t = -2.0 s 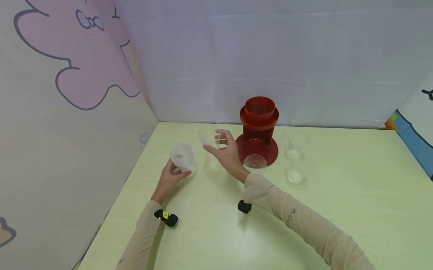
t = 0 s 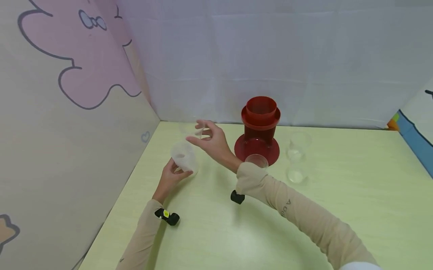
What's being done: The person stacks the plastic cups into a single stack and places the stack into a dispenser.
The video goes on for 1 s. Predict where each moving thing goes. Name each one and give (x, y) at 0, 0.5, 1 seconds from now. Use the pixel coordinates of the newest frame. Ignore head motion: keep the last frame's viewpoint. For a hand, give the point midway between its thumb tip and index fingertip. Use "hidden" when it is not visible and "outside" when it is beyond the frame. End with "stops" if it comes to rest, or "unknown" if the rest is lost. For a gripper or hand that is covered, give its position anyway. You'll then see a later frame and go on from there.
clear plastic cup: (192, 133) (184, 134) (180, 136)
right hand: (191, 129) (184, 129) (181, 132)

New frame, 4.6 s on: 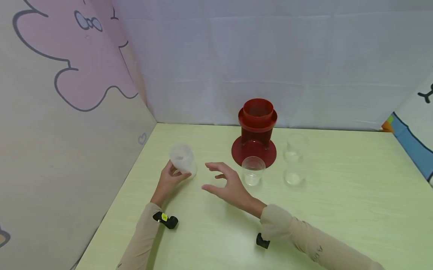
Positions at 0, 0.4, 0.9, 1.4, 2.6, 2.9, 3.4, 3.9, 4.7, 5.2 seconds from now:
clear plastic cup: (253, 171) (253, 171) (253, 171) (253, 171) (253, 171) (253, 171) (253, 171) (251, 171) (246, 165) (239, 158)
right hand: (203, 175) (212, 183) (221, 193) (233, 198) (259, 183) (258, 174) (253, 169) (249, 169) (244, 163) (237, 156)

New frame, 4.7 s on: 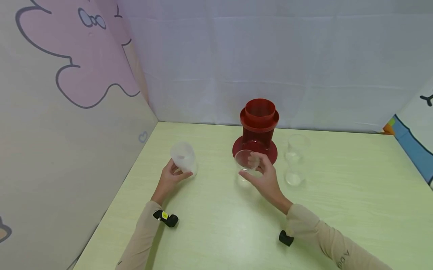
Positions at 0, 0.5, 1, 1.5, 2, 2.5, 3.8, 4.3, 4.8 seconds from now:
clear plastic cup: (247, 165) (240, 157) (232, 152) (224, 147) (217, 145) (210, 142) (189, 134) (182, 140) (182, 146)
right hand: (245, 162) (238, 155) (232, 151) (224, 145) (217, 142) (210, 139) (188, 129) (181, 135) (180, 140)

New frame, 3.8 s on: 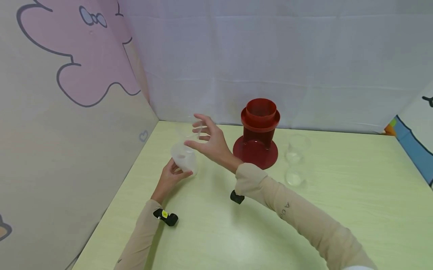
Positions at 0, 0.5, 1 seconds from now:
clear plastic cup: (189, 133) (183, 139) (182, 145)
right hand: (189, 128) (182, 134) (180, 140)

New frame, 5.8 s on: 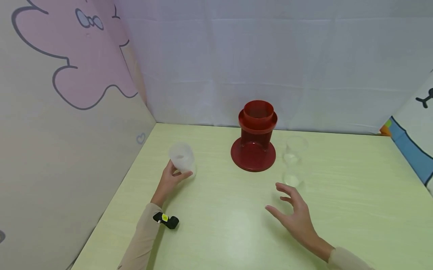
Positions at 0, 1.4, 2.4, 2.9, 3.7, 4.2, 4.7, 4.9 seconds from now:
clear plastic cup: (293, 174) (293, 174) (292, 172) (285, 171) (266, 162) (251, 155) (243, 152) (238, 152)
right hand: (271, 196) (301, 182) (291, 168) (284, 168) (265, 159) (251, 155) (242, 151) (238, 149)

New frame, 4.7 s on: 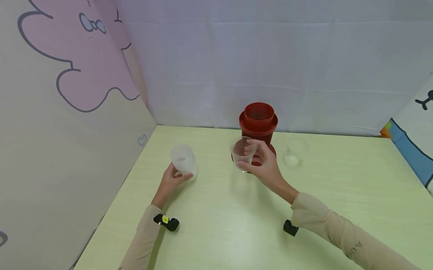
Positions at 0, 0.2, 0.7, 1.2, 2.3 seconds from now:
clear plastic cup: (244, 154) (239, 153) (229, 151) (221, 146) (200, 139)
right hand: (243, 153) (239, 151) (228, 149) (220, 144) (198, 136)

